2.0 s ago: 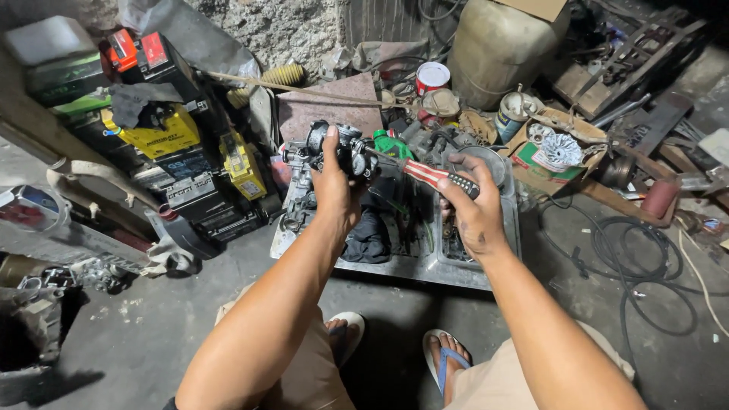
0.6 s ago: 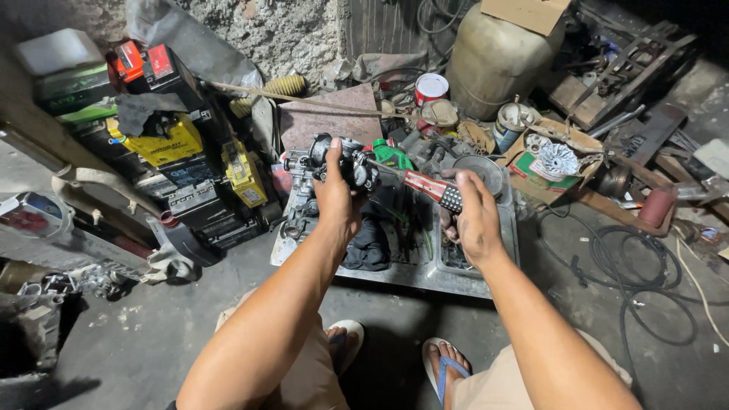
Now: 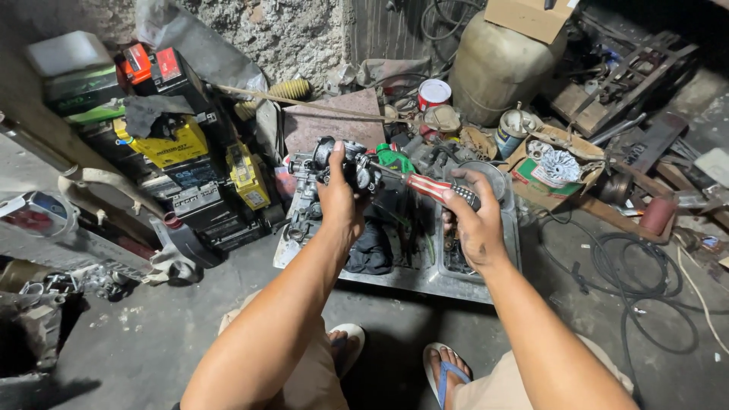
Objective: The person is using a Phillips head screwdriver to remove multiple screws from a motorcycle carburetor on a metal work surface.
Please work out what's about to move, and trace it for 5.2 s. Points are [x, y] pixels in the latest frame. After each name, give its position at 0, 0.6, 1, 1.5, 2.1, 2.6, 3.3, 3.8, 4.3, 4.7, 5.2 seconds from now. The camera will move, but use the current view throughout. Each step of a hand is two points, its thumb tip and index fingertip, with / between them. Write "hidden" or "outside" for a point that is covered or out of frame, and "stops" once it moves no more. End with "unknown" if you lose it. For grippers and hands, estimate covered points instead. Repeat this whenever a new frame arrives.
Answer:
right hand: [445, 189]/[453, 170] [460, 183]/[449, 179] [456, 184]/[451, 175] [452, 188]/[451, 172] [458, 184]/[448, 179] [446, 190]/[456, 170] [457, 187]/[453, 174] [444, 188]/[454, 170] [464, 181]/[448, 178] [456, 183]/[446, 178] [464, 178]/[447, 177]

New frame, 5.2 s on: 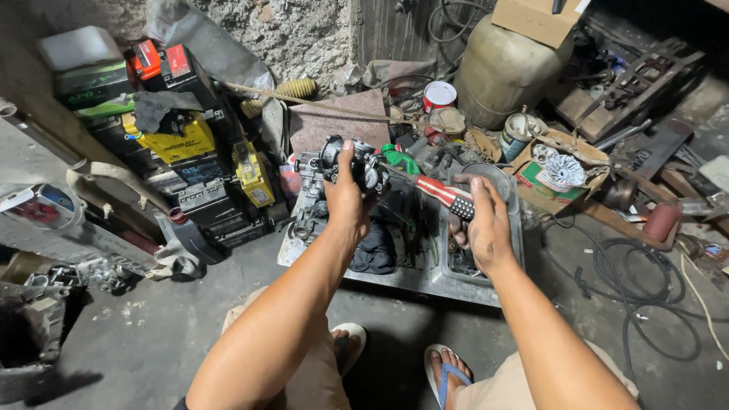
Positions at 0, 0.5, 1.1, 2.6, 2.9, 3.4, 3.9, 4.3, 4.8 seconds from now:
right hand: [473, 179]/[455, 178] [475, 177]/[456, 177] [467, 183]/[455, 177] [458, 188]/[465, 170] [465, 180]/[456, 175] [453, 193]/[463, 171] [458, 187]/[459, 175] [448, 193]/[448, 181] [471, 183]/[455, 178]

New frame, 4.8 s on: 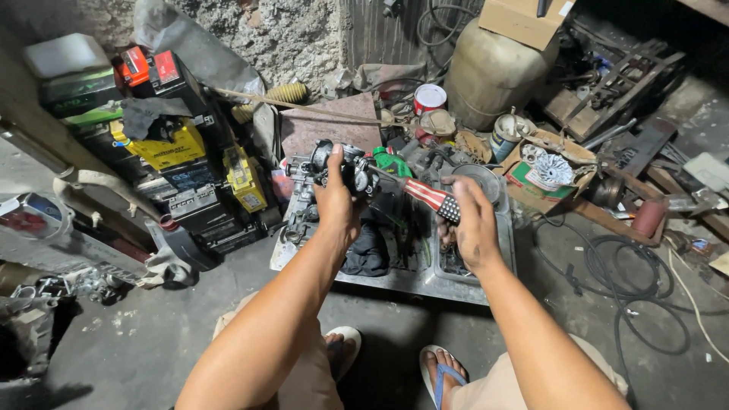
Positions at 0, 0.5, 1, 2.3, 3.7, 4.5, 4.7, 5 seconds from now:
metal motorcycle carburetor: [345, 171] [344, 171] [344, 172] [365, 176] [369, 189] [362, 187] [364, 187] [373, 184]
screwdriver with stars-and-stripes handle: [423, 192] [420, 193] [420, 193] [412, 176] [419, 181] [467, 200] [444, 185] [407, 197]
left hand: [339, 142]/[327, 174] [338, 142]/[328, 171] [337, 143]/[326, 173] [359, 159]/[346, 182] [376, 168]/[351, 196] [352, 162]/[337, 194] [345, 156]/[352, 181] [357, 159]/[354, 183]
right hand: [458, 185]/[443, 180] [451, 188]/[438, 182] [434, 198]/[443, 176] [406, 190]/[425, 161] [402, 191]/[407, 188] [452, 213]/[469, 209] [422, 194]/[435, 189] [382, 208]/[396, 166]

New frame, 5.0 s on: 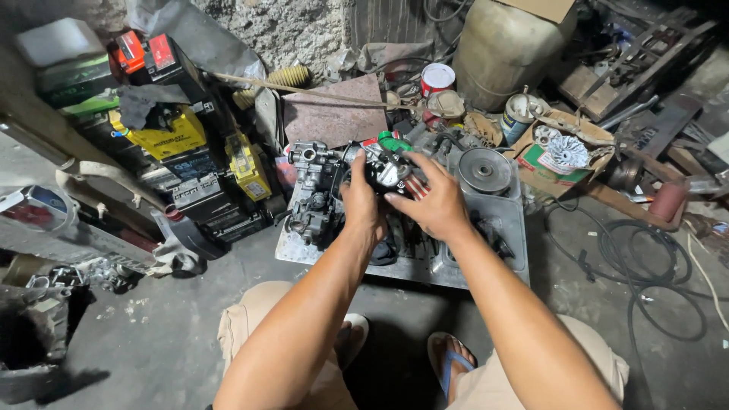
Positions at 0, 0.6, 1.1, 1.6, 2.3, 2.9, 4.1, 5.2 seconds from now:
metal motorcycle carburetor: [378, 173] [391, 178] [400, 174] [402, 172] [403, 181] [402, 175] [373, 165] [373, 168]
screwdriver with stars-and-stripes handle: [415, 186] [430, 173] [449, 169] [453, 168] [452, 174] [453, 170] [451, 163] [452, 198]
left hand: [362, 147]/[359, 171] [374, 152]/[383, 179] [411, 163]/[389, 154] [404, 200]/[388, 150] [397, 223]/[405, 146] [414, 201]/[371, 121] [365, 168]/[350, 151] [364, 166]/[349, 150]
right hand: [389, 198]/[403, 153] [400, 185]/[419, 172] [412, 178]/[428, 158] [420, 176]/[432, 157] [421, 179]/[434, 163] [424, 174]/[437, 161] [459, 173]/[455, 151] [457, 194]/[447, 183]

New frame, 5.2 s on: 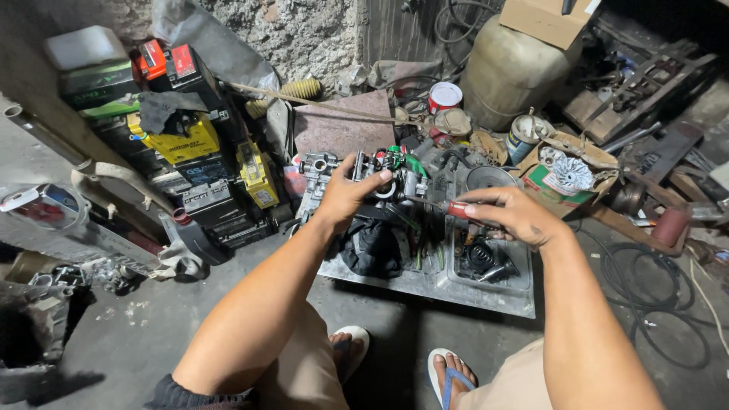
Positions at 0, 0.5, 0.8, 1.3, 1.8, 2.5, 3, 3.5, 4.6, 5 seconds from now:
metal motorcycle carburetor: [385, 178] [382, 174] [383, 175] [379, 167] [384, 169] [381, 175] [373, 168] [383, 169] [422, 179] [397, 194]
screwdriver with stars-and-stripes handle: [461, 211] [458, 219] [461, 215] [460, 201] [471, 196] [465, 190] [458, 187] [475, 187] [472, 173] [456, 185]
left hand: [376, 176]/[362, 160] [379, 180]/[360, 160] [382, 181]/[363, 163] [377, 178]/[357, 165] [378, 172]/[359, 165] [372, 168]/[353, 164] [373, 157]/[357, 156] [371, 163]/[354, 156] [413, 191]/[402, 161] [385, 165]/[403, 159]
right hand: [466, 207]/[457, 196] [464, 209]/[448, 211] [464, 210]/[451, 204] [457, 212]/[452, 190] [484, 194]/[486, 180] [477, 196]/[485, 174] [472, 188]/[480, 173] [492, 175]/[497, 173] [452, 180]/[457, 188] [430, 195]/[442, 179]

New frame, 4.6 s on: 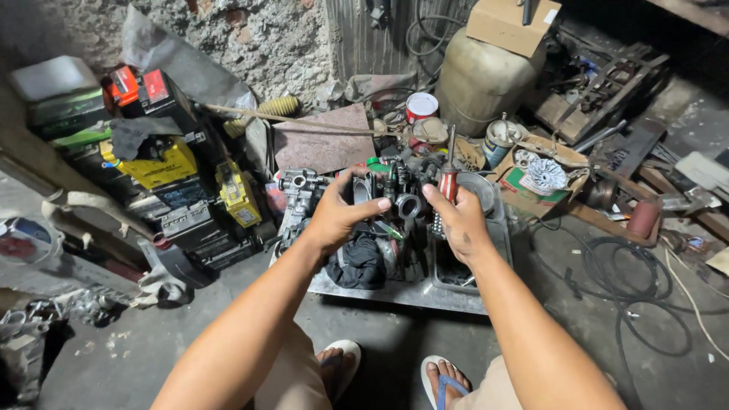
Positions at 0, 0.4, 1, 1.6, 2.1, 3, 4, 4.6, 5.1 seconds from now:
metal motorcycle carburetor: [399, 191] [375, 208] [369, 226] [363, 220] [354, 216] [365, 221] [367, 213] stops
screwdriver with stars-and-stripes handle: [448, 182] [433, 195] [412, 214] [427, 192] [444, 199] [434, 200] [437, 199] [435, 196] [435, 202]
left hand: [389, 205]/[377, 175] [359, 181]/[379, 173] [379, 206]/[379, 198] [377, 212]/[374, 194] [361, 207]/[357, 186] [375, 215]/[371, 193] [375, 221]/[373, 183] stops
right hand: [429, 190]/[434, 197] [408, 207]/[419, 190] [390, 232]/[395, 205] [410, 201]/[417, 181] [468, 190]/[482, 170] [455, 180]/[461, 172] [472, 169]/[466, 180] [451, 191]/[463, 176] [466, 180]/[462, 182]

